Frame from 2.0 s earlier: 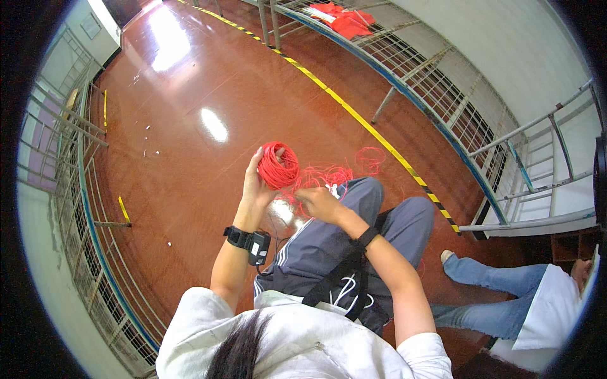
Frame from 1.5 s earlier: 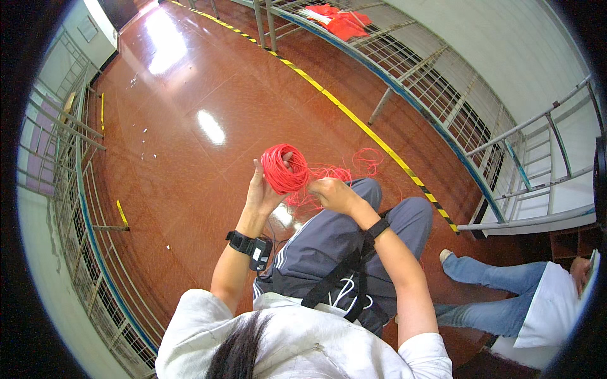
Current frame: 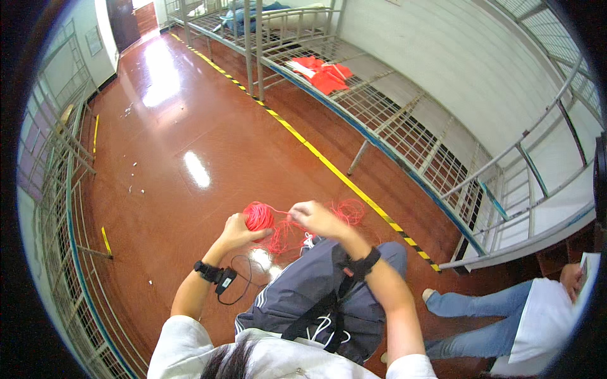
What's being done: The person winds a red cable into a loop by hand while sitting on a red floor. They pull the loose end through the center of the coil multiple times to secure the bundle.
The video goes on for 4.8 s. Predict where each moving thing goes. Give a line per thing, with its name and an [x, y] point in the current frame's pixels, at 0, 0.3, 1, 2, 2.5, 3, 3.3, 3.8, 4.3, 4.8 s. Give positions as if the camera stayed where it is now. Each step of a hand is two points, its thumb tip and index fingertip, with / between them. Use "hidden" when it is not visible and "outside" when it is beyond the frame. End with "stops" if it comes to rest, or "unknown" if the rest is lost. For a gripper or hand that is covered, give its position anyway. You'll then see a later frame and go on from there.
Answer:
red cable coil: [258, 217] [260, 207] [267, 220] [253, 204] [255, 204] [229, 207] [234, 197] [231, 180] [264, 202] [276, 225]
left hand: [266, 229]/[258, 231] [267, 201]/[268, 209] [257, 209]/[269, 208] [245, 199]/[245, 194] [244, 195]/[244, 192] [217, 193]/[220, 194] [217, 186]/[225, 181] [215, 169]/[218, 167] [254, 193]/[255, 186] [264, 230]/[276, 217]
right hand: [291, 212]/[290, 218] [270, 216]/[270, 218] [270, 237]/[270, 231] [279, 230]/[281, 227] [277, 235]/[272, 243] [270, 242]/[268, 246] [278, 224]/[274, 221] [291, 213]/[287, 208] [300, 220]/[296, 214] [292, 242]/[292, 241]

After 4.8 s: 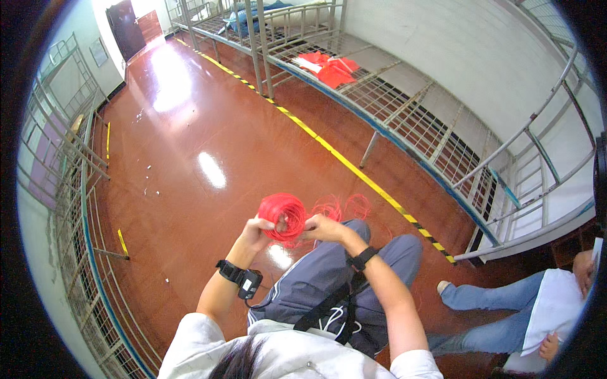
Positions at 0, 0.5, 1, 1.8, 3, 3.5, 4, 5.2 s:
red cable coil: [282, 217] [294, 223] [281, 209] [282, 199] [266, 230] [284, 217] [280, 209] [291, 220]
left hand: [269, 222]/[281, 209] [296, 244]/[292, 234] [289, 227]/[282, 219] [282, 204]/[288, 208] [252, 223]/[265, 225] [290, 228]/[288, 228] [292, 219]/[289, 219] [301, 237]/[293, 225]
right hand: [299, 234]/[300, 233] [306, 208]/[303, 205] [300, 206]/[301, 213] [285, 214]/[291, 212] [322, 200]/[325, 204] [299, 208]/[301, 215] [296, 208]/[297, 210] [320, 197]/[315, 204]

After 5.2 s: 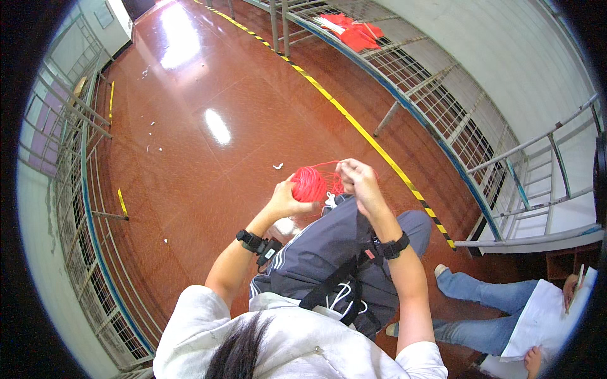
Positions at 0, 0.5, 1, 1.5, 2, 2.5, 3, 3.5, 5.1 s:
red cable coil: [308, 186] [310, 181] [314, 184] [308, 172] [291, 159] [293, 199] [304, 212] [307, 183] [303, 207]
left hand: [317, 205]/[309, 191] [318, 198]/[309, 194] [320, 192]/[321, 193] [309, 159]/[317, 170] [266, 142]/[289, 146] [285, 190]/[299, 193] [305, 220]/[303, 219] [316, 192]/[314, 192] [287, 216]/[296, 209]
right hand: [343, 163]/[338, 170] [318, 186]/[318, 185] [320, 186]/[320, 184] [313, 197]/[316, 184] [319, 194]/[320, 193] [352, 184]/[364, 187] [353, 176]/[350, 183] [313, 189]/[308, 185] [331, 199]/[342, 197]

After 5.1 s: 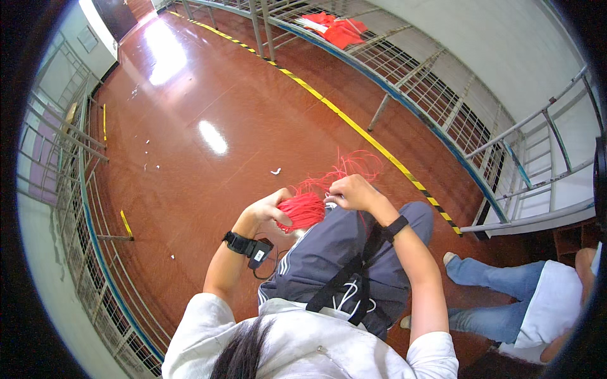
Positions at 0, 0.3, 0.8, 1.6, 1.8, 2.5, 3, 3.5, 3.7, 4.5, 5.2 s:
red cable coil: [302, 211] [292, 202] [257, 209] [261, 168] [277, 160] [302, 193] [308, 208] [293, 181] [286, 170] [296, 168] [283, 153]
left hand: [287, 222]/[294, 214] [288, 214]/[287, 208] [230, 215]/[247, 206] [258, 166]/[264, 164] [268, 153]/[279, 149] [288, 182]/[306, 178] [307, 226]/[305, 217] [307, 196]/[302, 185] [295, 174]/[295, 175] [298, 162]/[302, 168] [264, 149]/[278, 140]
right hand: [329, 200]/[340, 197] [332, 204]/[338, 201] [338, 173]/[338, 167] [341, 209]/[339, 194] [293, 197]/[292, 193] [318, 199]/[324, 198] [334, 181]/[346, 178] [316, 187]/[313, 191] [315, 190]/[314, 193] [303, 191]/[302, 189] [318, 184]/[320, 176]

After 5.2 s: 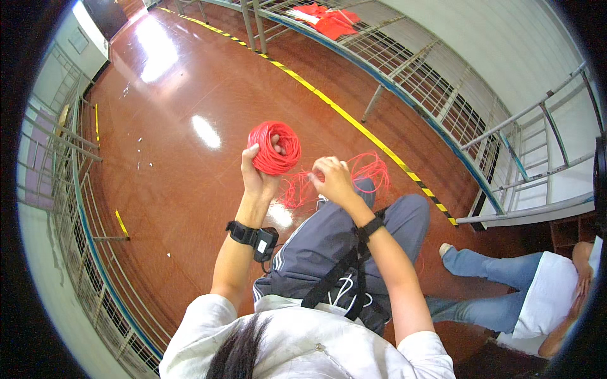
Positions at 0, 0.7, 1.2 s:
red cable coil: [274, 148] [209, 124] [176, 142]
left hand: [254, 144]/[269, 134] [184, 121]/[199, 110] [158, 136]/[164, 138]
right hand: [311, 178]/[313, 170] [447, 144]/[459, 142] [499, 212]/[495, 215]

